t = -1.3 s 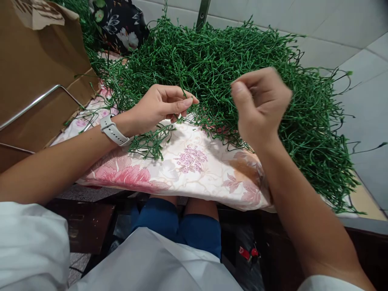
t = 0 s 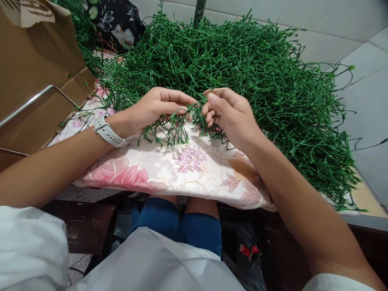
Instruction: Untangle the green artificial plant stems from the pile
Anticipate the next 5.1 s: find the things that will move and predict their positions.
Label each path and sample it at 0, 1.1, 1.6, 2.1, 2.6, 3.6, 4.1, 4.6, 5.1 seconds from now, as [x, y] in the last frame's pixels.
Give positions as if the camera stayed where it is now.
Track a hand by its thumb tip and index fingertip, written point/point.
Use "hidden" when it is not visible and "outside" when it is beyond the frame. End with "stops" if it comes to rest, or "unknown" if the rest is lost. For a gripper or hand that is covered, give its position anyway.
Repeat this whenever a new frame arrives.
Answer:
green artificial plant sprig: [175, 124] [163, 120] [170, 126] [173, 126] [172, 134] [166, 129] [168, 131] [175, 131] [168, 123]
short green plastic stem: hidden [217, 153] [232, 85] hidden hidden hidden hidden hidden hidden
left hand: [186, 113]/[196, 109] [193, 112]/[176, 114] [191, 104]/[188, 106] [193, 112]/[189, 108] [197, 134]/[181, 128] [191, 116]/[182, 113] [197, 114]/[188, 113] [198, 120]/[186, 118] [194, 124]/[181, 119]
right hand: [207, 97]/[203, 101] [205, 135]/[208, 140] [232, 90]/[237, 89] [223, 88]/[224, 96] [190, 134]/[193, 135] [262, 64]/[264, 74] [261, 60]/[267, 72] [185, 131]/[195, 128] [192, 138]/[201, 139]

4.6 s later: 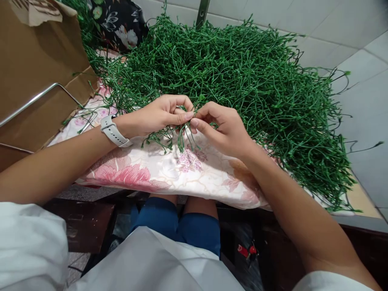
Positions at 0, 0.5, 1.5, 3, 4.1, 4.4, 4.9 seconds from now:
green artificial plant sprig: [178, 131] [172, 123] [176, 124] [166, 140] [163, 124] [163, 122] [175, 125]
left hand: [201, 121]/[189, 119] [199, 124]/[185, 119] [202, 109]/[191, 106] [197, 153]/[185, 139] [194, 96]/[191, 104] [192, 89]/[198, 97] [202, 100]/[197, 113]
right hand: [189, 131]/[197, 128] [195, 138]/[203, 139] unknown

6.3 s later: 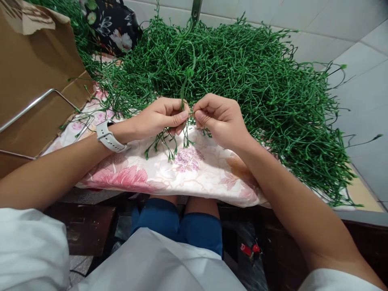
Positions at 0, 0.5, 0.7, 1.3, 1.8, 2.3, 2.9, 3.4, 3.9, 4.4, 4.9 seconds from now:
green artificial plant sprig: [181, 121] [176, 129] [160, 110] [174, 118] [176, 118] [176, 119] [182, 117] [158, 96] [171, 102] [173, 113] [180, 114]
short green plastic stem: hidden [195, 133] [217, 141] hidden hidden hidden hidden hidden hidden hidden hidden
left hand: [201, 120]/[182, 125] [191, 129]/[175, 134] [181, 85]/[165, 108] [195, 103]/[184, 112] [195, 117]/[186, 111] [199, 119]/[185, 116] [202, 130]/[181, 125] [184, 88]/[166, 95] [182, 88]/[180, 98] [179, 83]/[200, 88] [191, 91]/[199, 102]
right hand: [190, 114]/[196, 120] [199, 134]/[202, 139] [210, 127]/[215, 135] [265, 58]/[275, 60] [262, 67]/[276, 52] [180, 126]/[191, 122] [190, 126]/[192, 136] [201, 142]/[203, 149] [262, 59]/[284, 43] [182, 124]/[180, 117] [188, 118]/[190, 123]

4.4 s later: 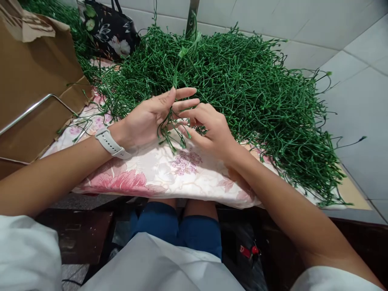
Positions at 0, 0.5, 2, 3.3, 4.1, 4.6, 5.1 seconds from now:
green artificial plant sprig: [171, 117] [178, 119] [175, 123] [180, 116] [177, 114] [179, 118] [179, 123]
left hand: [176, 89]/[197, 94] [189, 97]/[196, 107] [184, 119]/[182, 111] [194, 135]/[183, 125] [190, 125]/[180, 115] [192, 126]/[181, 118] [189, 130]/[186, 119]
right hand: [180, 129]/[178, 121] [185, 122]/[188, 127] [258, 79]/[276, 66] [193, 136]/[198, 141] [230, 84]/[246, 81] [180, 138]/[186, 126] [185, 131]/[187, 133]

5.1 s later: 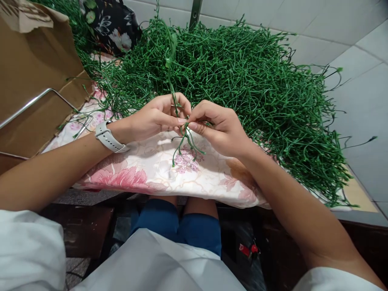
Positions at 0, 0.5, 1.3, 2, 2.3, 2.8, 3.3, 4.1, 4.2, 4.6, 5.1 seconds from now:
green artificial plant sprig: [181, 120] [180, 121] [204, 101] [193, 116] [192, 122] [192, 124] [189, 113] [184, 110] [185, 112] [175, 107] [168, 98]
left hand: [191, 127]/[188, 115] [189, 131]/[184, 119] [192, 115]/[189, 107] [202, 121]/[183, 123] [201, 123]/[177, 125] [199, 119]/[178, 124] [196, 110]/[178, 114] [188, 102]/[175, 112] [192, 109]/[177, 117] [189, 90]/[181, 112] [175, 89]/[179, 98]
right hand: [187, 128]/[189, 130] [192, 132]/[188, 137] [204, 103]/[207, 106] [192, 124]/[196, 125] [192, 131]/[200, 132] [199, 134]/[199, 134] [191, 115]/[196, 115] [187, 128]/[191, 125] [188, 125]/[192, 123] [198, 120]/[206, 119] unknown

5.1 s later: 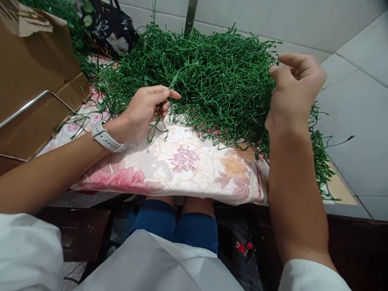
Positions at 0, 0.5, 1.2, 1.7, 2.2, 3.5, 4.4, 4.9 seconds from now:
green artificial plant sprig: [165, 101] [174, 105] [180, 115] [162, 89] [173, 96] [183, 86] [221, 79] [255, 62]
left hand: [171, 93]/[175, 100] [180, 91]/[178, 94] [185, 114]/[182, 104] [172, 100]/[169, 84] [188, 109]/[181, 103] [181, 106]/[181, 110] [191, 137]/[189, 142] [181, 110]/[175, 117]

